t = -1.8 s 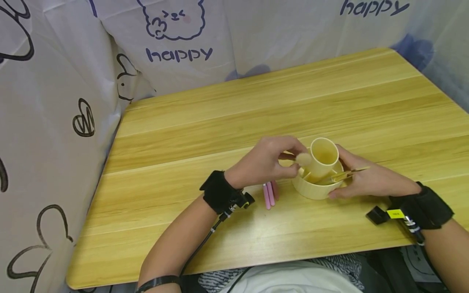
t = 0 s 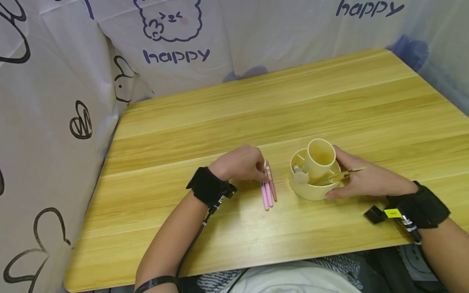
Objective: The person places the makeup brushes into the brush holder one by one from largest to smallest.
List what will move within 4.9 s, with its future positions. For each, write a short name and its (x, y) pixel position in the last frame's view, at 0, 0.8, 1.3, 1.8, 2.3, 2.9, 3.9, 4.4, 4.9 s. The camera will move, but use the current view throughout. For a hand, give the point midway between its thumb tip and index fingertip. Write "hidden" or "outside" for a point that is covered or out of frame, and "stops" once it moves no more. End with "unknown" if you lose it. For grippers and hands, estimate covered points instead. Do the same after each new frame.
pink makeup brush with pink-tipped bristles: (264, 190) (259, 186) (251, 177) (258, 170) (261, 169) stops
left hand: (261, 179) (257, 178) (253, 174) (263, 167) (265, 167) stops

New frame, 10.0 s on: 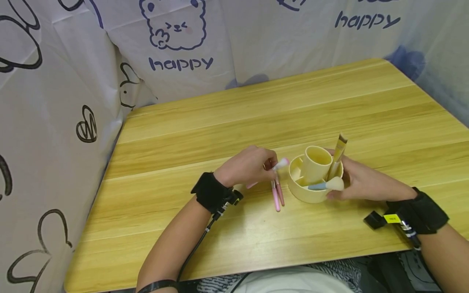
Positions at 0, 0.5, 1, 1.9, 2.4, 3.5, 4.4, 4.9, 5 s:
pink makeup brush with pink-tipped bristles: (267, 173) (268, 172) (269, 169) (280, 152) (294, 156) (298, 180) stops
left hand: (271, 173) (272, 172) (272, 167) (280, 149) (290, 154) (288, 165) (274, 169) (271, 174) (270, 176)

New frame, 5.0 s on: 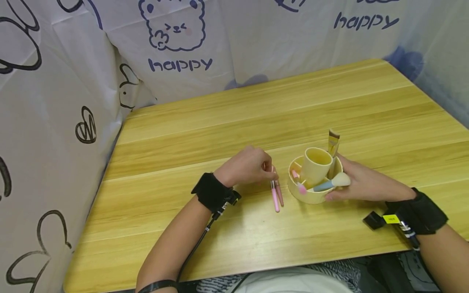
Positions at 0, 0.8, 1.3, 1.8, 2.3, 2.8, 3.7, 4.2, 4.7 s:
pink makeup brush with pink-tipped bristles: (274, 190) (274, 190) (274, 191) (273, 191) (261, 191) (257, 186) (267, 164) (274, 157) (285, 154)
left hand: (269, 176) (268, 184) (268, 186) (268, 184) (263, 183) (258, 181) (270, 164) (273, 159) (281, 154)

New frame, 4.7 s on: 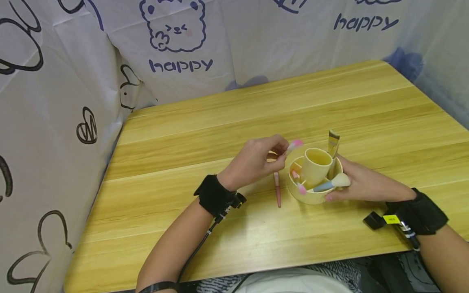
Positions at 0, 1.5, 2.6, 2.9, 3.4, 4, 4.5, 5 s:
pink makeup brush with pink-tipped bristles: (285, 155) (295, 173) (301, 184) stops
left hand: (281, 154) (290, 166) (280, 169) (279, 169) (277, 172) (276, 176) (278, 182) (276, 183)

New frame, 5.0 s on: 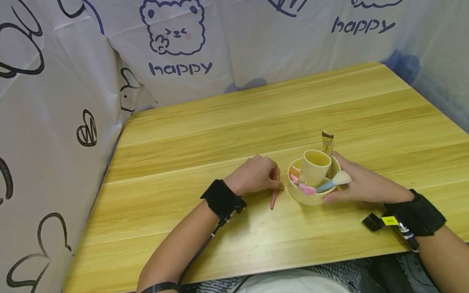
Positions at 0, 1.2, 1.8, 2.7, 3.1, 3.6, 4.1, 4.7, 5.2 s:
small rose makeup brush with brown bristles: (276, 190) (273, 187) (272, 187) (273, 187) (273, 188) (274, 186) (274, 178) (274, 169) (275, 167)
left hand: (275, 184) (273, 184) (272, 184) (271, 184) (272, 185) (270, 184) (273, 177) (275, 168) (274, 165)

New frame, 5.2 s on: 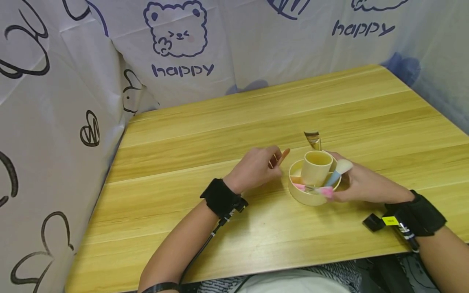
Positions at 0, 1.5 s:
small rose makeup brush with brown bristles: (276, 167) (296, 164)
left hand: (275, 165) (293, 157)

